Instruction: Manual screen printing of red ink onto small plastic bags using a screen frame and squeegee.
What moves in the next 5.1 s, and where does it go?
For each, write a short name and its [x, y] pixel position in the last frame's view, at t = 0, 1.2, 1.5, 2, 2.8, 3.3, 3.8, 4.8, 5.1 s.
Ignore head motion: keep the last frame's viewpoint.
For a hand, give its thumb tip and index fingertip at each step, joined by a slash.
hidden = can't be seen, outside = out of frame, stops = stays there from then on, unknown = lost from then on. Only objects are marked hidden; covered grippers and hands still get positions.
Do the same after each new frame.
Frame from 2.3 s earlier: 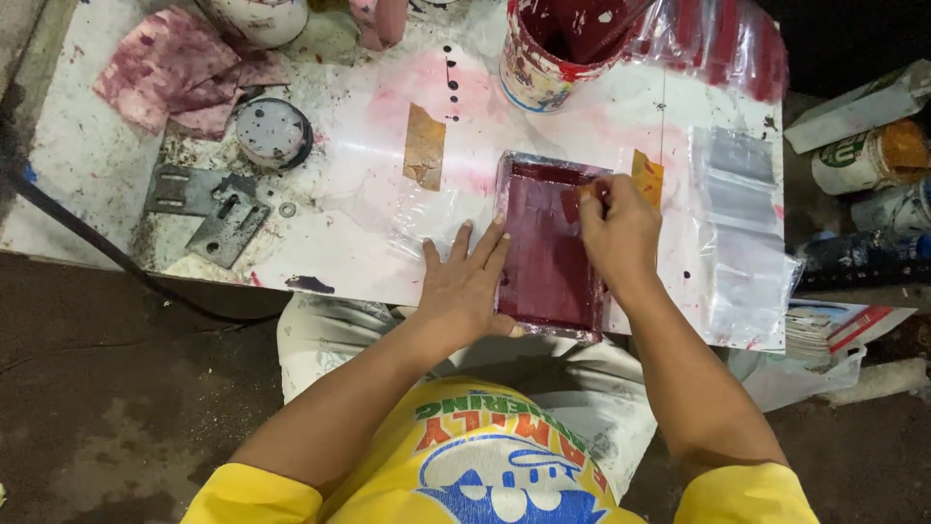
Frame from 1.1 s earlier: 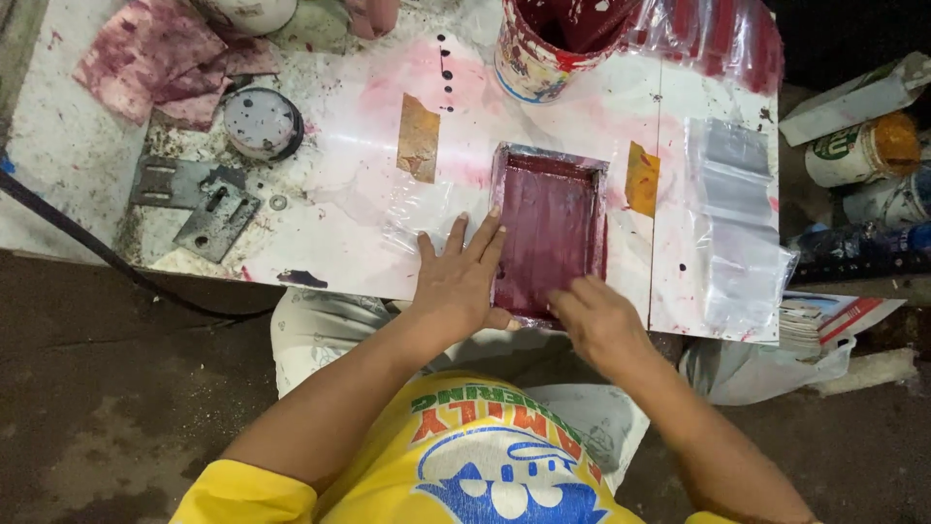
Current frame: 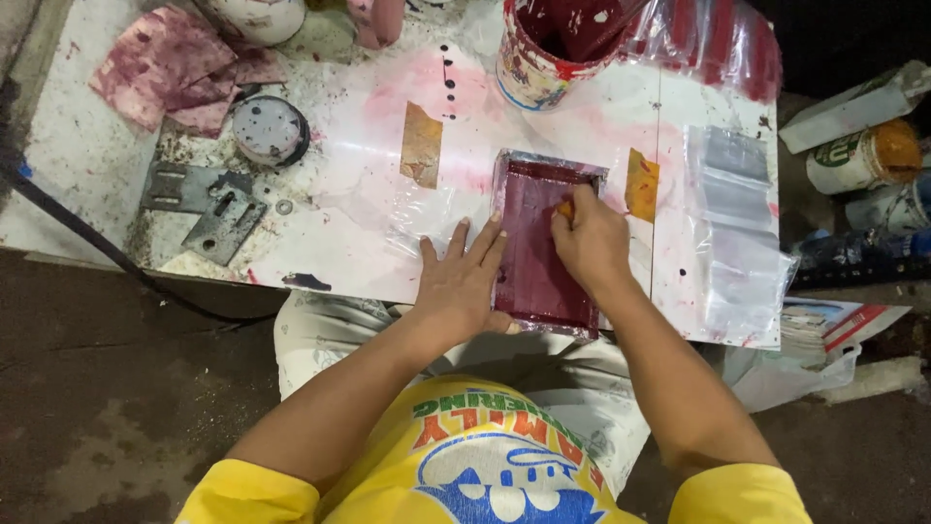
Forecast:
small orange squeegee: [564, 211] [566, 282] [564, 266] [580, 180] [582, 292] [564, 177] [555, 320] [551, 317] [565, 280]
right hand: [554, 215]/[568, 211] [559, 286]/[564, 278] [554, 273]/[566, 261] [584, 177]/[583, 177] [579, 295]/[583, 284] [565, 178]/[566, 171] [555, 324]/[553, 321] [548, 318]/[548, 319] [560, 282]/[564, 273]

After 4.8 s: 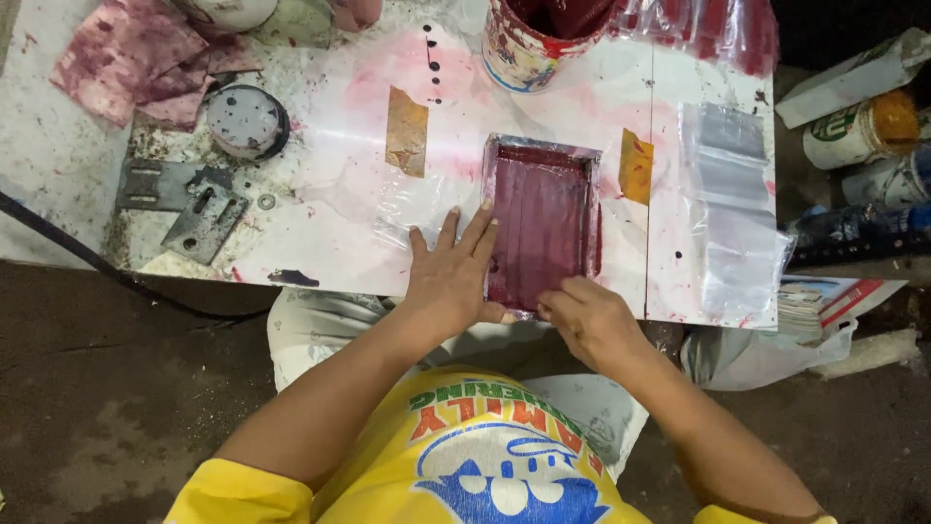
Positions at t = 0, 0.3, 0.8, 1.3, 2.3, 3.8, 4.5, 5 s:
small orange squeegee: [545, 306] [560, 268] [542, 174] [558, 271] [550, 301] [524, 165] [514, 292] [531, 152]
right hand: [542, 307]/[543, 308] [554, 270]/[558, 260] [547, 177]/[544, 172] [552, 270]/[553, 260] [546, 302]/[542, 295] [524, 168]/[526, 162] [515, 297]/[512, 294] [536, 153]/[532, 149]

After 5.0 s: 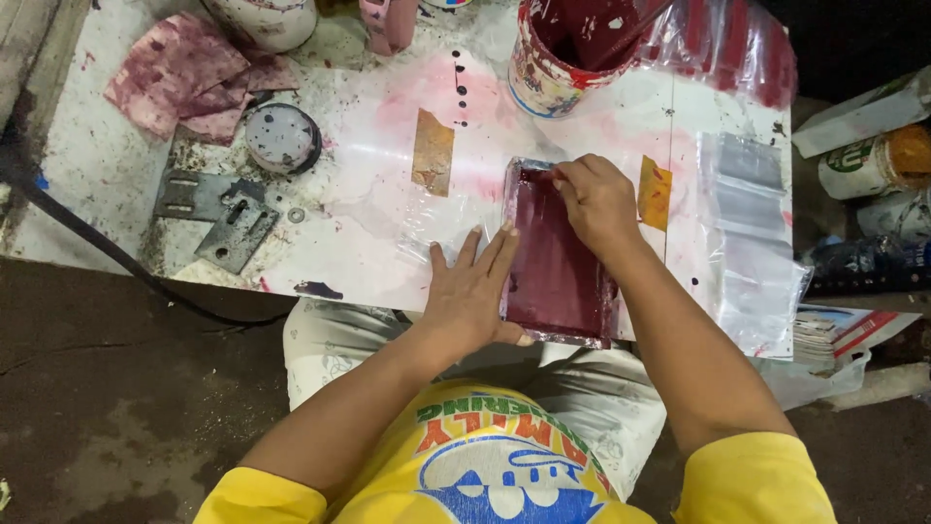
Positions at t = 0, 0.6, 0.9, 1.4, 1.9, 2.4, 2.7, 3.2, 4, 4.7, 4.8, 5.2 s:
small orange squeegee: [554, 175] [549, 328] [592, 283] [570, 191] [556, 331] [557, 330] [578, 308] [578, 201] [581, 208] [574, 191] [570, 220] [548, 328]
left hand: [525, 338]/[515, 235] [526, 337]/[514, 236] [524, 339]/[514, 237] [526, 338]/[515, 238] [528, 338]/[515, 238] [544, 311]/[517, 241] [548, 312]/[511, 251] [539, 336]/[514, 250] [540, 319]/[515, 248] stops
right hand: [558, 176]/[555, 172] [550, 333]/[549, 331] [588, 285]/[589, 275] [569, 196]/[571, 189] [560, 336]/[553, 329] [550, 350]/[555, 328] [572, 311]/[573, 303] [583, 203]/[585, 186] [578, 209]/[587, 206] [573, 194]/[575, 192] [567, 223]/[572, 225] [551, 336]/[548, 327]

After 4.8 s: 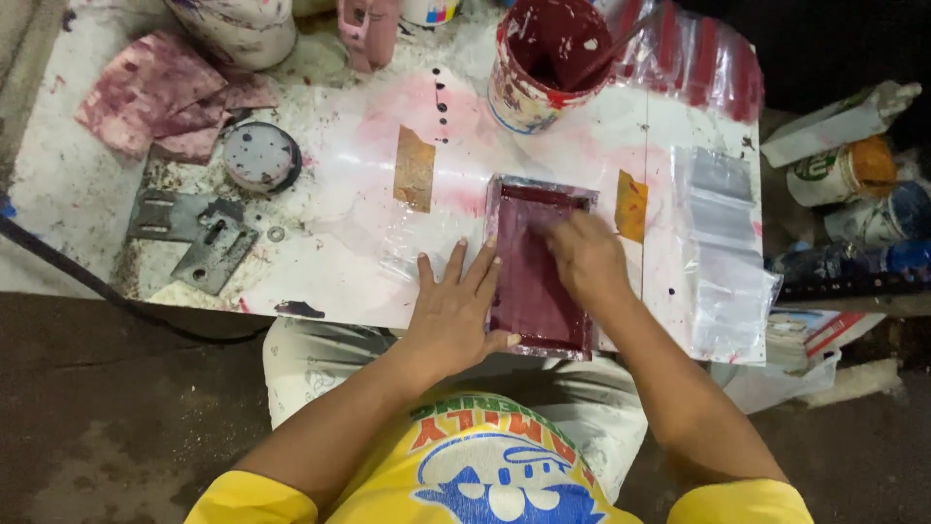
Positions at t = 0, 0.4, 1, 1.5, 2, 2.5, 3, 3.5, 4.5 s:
red-inked screen printing frame: [540, 266] [539, 263] [541, 272] [541, 272] [541, 272] [541, 272] [541, 272] [541, 269] [487, 214]
small orange squeegee: [550, 233] [530, 341] [536, 346] [536, 346] [536, 346] [536, 346] [536, 346] [536, 346] [474, 305]
left hand: [521, 337]/[496, 265] [525, 335]/[495, 266] [473, 312]/[441, 248] [445, 311]/[408, 253] [427, 299]/[391, 236] [433, 302]/[392, 244] [421, 355]/[401, 292] [494, 318]/[464, 309] [436, 276]/[418, 272]
right hand: [546, 237]/[551, 238] [534, 350]/[530, 341] [604, 304]/[610, 287] stops

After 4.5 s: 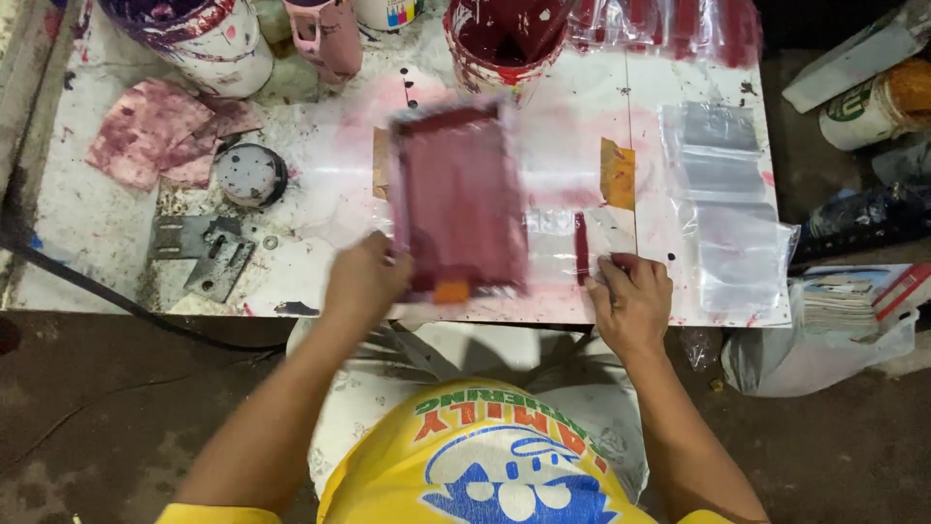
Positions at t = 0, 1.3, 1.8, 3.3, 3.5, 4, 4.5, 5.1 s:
red-inked screen printing frame: [458, 199] [264, 188] [285, 193] [319, 192] [279, 184] [289, 186] [304, 184] [317, 184]
small orange squeegee: [451, 288] [261, 270] [277, 276] [308, 280] [271, 269] [287, 271] [302, 271] [312, 272]
strip of clear plastic bags: [550, 247] [550, 247] [550, 247] [550, 247] [550, 247] [496, 248] stops
left hand: [413, 265]/[400, 263] [207, 243]/[192, 237] [225, 248]/[212, 242] [259, 244]/[245, 244] [216, 241]/[204, 238] [237, 249]/[221, 251] [252, 246]/[235, 250] [264, 244]/[245, 246]
right hand: [588, 277]/[599, 264] [589, 281]/[606, 257] [591, 281]/[606, 257] [586, 283]/[601, 262] [583, 285]/[601, 262] [515, 320]/[519, 298] [407, 336]/[401, 293] [417, 297]/[435, 246]

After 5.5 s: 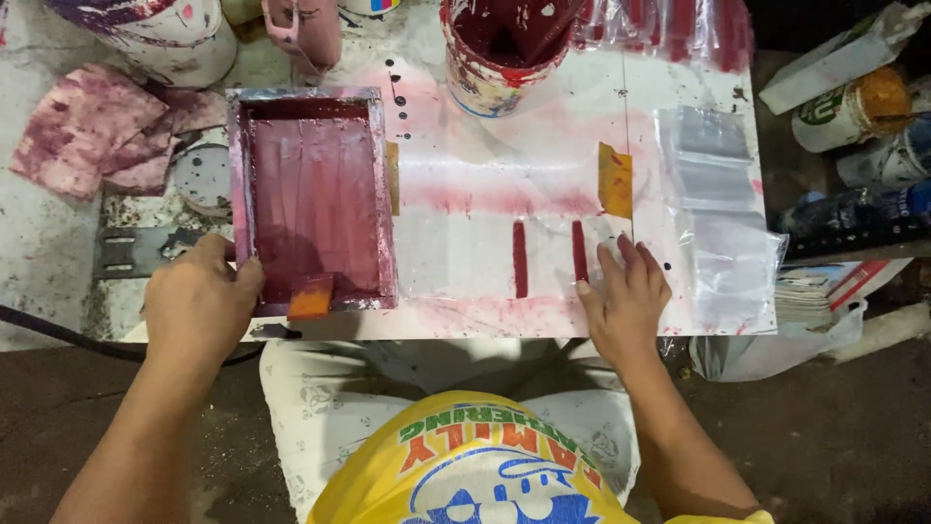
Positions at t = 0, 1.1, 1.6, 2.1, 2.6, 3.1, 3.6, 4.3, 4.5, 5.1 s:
red-inked screen printing frame: [313, 199] [333, 200] [335, 200] [347, 203] [354, 203] [312, 188] [312, 195] [343, 200] [348, 203] [349, 207]
small orange squeegee: [310, 298] [329, 294] [330, 295] [341, 298] [347, 299] [313, 293] [312, 299] [339, 300] [343, 301] [344, 308]
strip of clear plastic bags: [502, 258] [510, 255] [519, 256] [521, 255] [526, 254] [518, 256] [520, 256] [537, 256] stops
left hand: [248, 265]/[226, 276] [270, 260]/[246, 271] [274, 259]/[247, 266] [283, 262]/[257, 272] [291, 269]/[271, 262] [247, 265]/[227, 260] [254, 270]/[230, 268] [279, 265]/[256, 273] [284, 267]/[259, 275] [287, 276]/[268, 274]
right hand: [582, 285]/[599, 249] [577, 301]/[594, 249] [609, 313]/[618, 256] [605, 313]/[617, 269] [602, 316]/[610, 272] [519, 350]/[524, 295] [447, 362]/[443, 300] [619, 303]/[629, 262] [633, 304]/[642, 260] [485, 350]/[490, 298]

